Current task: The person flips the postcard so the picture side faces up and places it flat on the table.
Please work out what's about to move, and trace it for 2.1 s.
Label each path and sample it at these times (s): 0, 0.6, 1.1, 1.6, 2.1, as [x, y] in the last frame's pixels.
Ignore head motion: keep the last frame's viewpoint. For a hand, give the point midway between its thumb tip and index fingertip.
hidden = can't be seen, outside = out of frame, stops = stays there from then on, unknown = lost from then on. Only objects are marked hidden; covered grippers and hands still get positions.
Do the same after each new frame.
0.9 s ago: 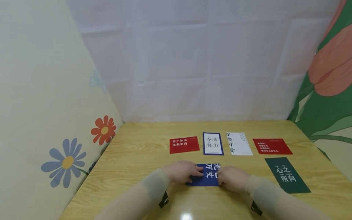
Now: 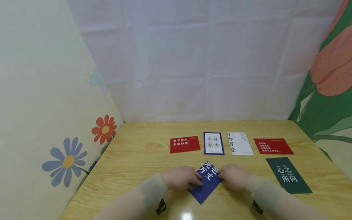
blue postcard with white characters: [205, 182] [200, 181] [188, 184] [171, 175] hidden
left hand: [187, 185] [188, 185] [177, 189] [161, 181] unknown
right hand: [208, 178] [206, 173] [206, 173] [193, 172] unknown

